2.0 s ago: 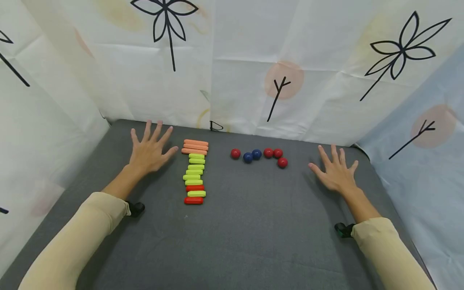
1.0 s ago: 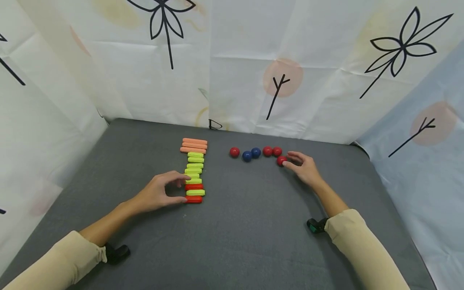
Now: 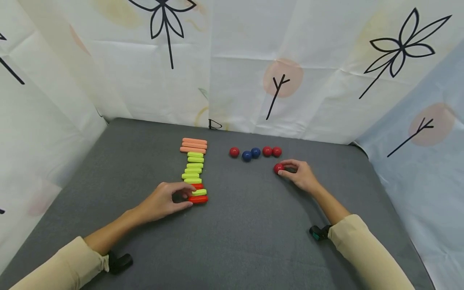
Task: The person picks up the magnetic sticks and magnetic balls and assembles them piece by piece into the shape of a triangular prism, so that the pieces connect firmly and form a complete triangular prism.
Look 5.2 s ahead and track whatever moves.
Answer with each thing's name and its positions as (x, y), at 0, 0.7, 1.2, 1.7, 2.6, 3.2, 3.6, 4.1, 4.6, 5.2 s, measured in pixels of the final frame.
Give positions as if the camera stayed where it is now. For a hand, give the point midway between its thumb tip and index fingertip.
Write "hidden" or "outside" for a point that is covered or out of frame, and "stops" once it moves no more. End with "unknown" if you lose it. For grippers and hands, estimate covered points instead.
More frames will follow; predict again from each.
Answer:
red magnetic stick: (198, 200) (242, 190) (251, 189) (249, 189) (249, 189) (249, 189) (250, 188) (257, 184) stops
red magnetic ball: (278, 168) (264, 187) (264, 189) (263, 189) (263, 188) (263, 188) (264, 191) (265, 195) (264, 197) (262, 198)
red magnetic ball: (234, 152) (234, 152) (234, 152) (234, 152) (233, 176) (235, 185) (236, 184) (247, 174) (252, 173) (253, 173)
yellow-green magnetic stick: (199, 193) (199, 193) (199, 193) (199, 193) (199, 193) (199, 193) (199, 193) (198, 193) (202, 194) (240, 197)
left hand: (192, 200) (237, 189) (246, 184) (237, 148) (236, 171) (238, 183) (224, 180) (193, 195) (198, 197) (235, 195)
right hand: (280, 169) (263, 188) (262, 189) (261, 189) (261, 188) (261, 188) (263, 191) (265, 196) (264, 200) (262, 201)

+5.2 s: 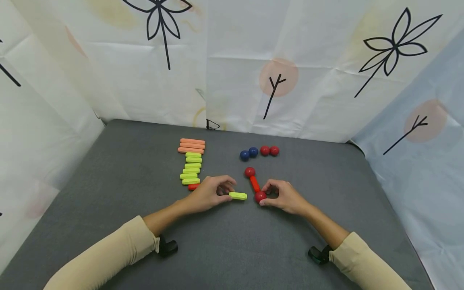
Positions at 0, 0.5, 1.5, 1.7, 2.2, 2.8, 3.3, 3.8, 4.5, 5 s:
yellow-green magnetic stick: (238, 196) (248, 195) stops
red magnetic stick: (194, 187) (194, 187) (198, 188) (200, 189) (227, 185) (244, 179) stops
blue magnetic ball: (244, 155) (244, 155) (244, 155) (244, 155) (244, 155) (244, 155) (244, 155) (247, 153) (230, 171) (229, 189)
left hand: (233, 194) (241, 192) (194, 189) (197, 190) (225, 183) (241, 177) (240, 162) (247, 150) (229, 167) (229, 185)

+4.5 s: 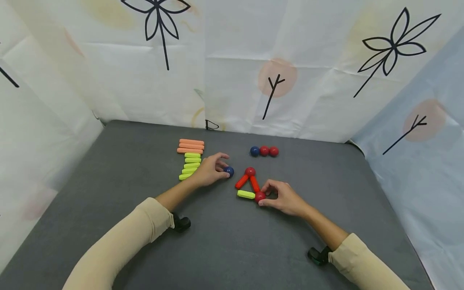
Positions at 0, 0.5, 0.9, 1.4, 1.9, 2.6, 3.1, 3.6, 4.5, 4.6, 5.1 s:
blue magnetic ball: (229, 172) (228, 189) (231, 193) stops
yellow-green magnetic stick: (191, 182) (191, 182) (191, 182) (191, 182) (191, 182) (191, 182) (191, 182) (192, 182) (244, 166) (249, 165) (250, 164)
left hand: (228, 167) (228, 186) (231, 189) (231, 186) (230, 184) (232, 185) (205, 178) (190, 185) (244, 169) (249, 168) (250, 166)
right hand: (259, 200) (259, 201) (258, 194) (249, 172) (246, 173) (258, 191) stops

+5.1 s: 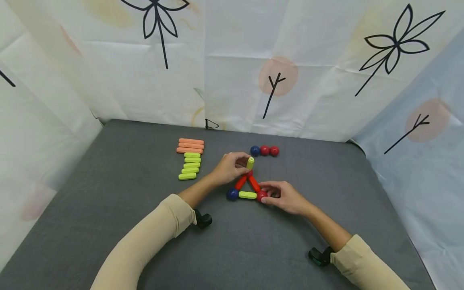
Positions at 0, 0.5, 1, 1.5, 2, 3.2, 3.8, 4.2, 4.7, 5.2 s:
yellow-green magnetic stick: (187, 176) (187, 176) (187, 176) (188, 177) (210, 178) (233, 188) stops
left hand: (250, 166) (247, 167) (195, 172) (187, 177) (209, 179) (233, 196) stops
right hand: (259, 194) (259, 193) (259, 194) (259, 194) (259, 194) (259, 194) (263, 182) (277, 151) (274, 151) (275, 145)

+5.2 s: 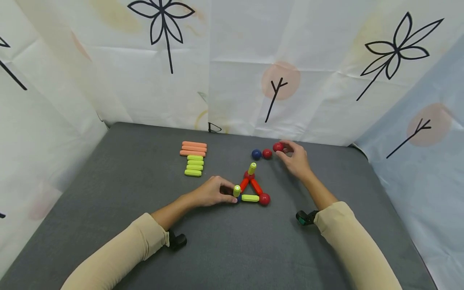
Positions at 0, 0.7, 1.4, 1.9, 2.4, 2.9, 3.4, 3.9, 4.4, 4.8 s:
red magnetic ball: (278, 147) (256, 161) stops
red magnetic ball: (267, 154) (267, 154) (267, 154) (268, 155) (270, 150) (242, 181) (239, 185) stops
left hand: (237, 199) (238, 199) (237, 199) (237, 200) (237, 200) (237, 199) (237, 199) (236, 199) (203, 156) (188, 153)
right hand: (277, 148) (255, 162) (268, 150) (269, 154) (270, 151) (242, 183) (244, 186) (262, 198) stops

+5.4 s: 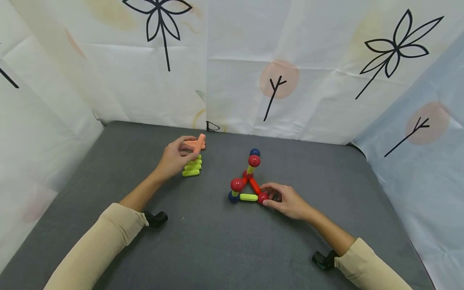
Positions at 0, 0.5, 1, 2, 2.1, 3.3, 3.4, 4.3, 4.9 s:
long peach magnetic stick: (199, 145) (236, 168) (244, 172) (247, 175) (247, 175) (247, 175) (247, 175) (247, 175) (245, 181)
yellow-green magnetic stick: (191, 172) (191, 172) (191, 172) (193, 172) (192, 173) (235, 168) (240, 167) (246, 171) (247, 169)
left hand: (196, 148) (233, 171) (239, 178) (192, 168) (189, 172) (232, 164) (235, 163) (231, 175) (234, 188)

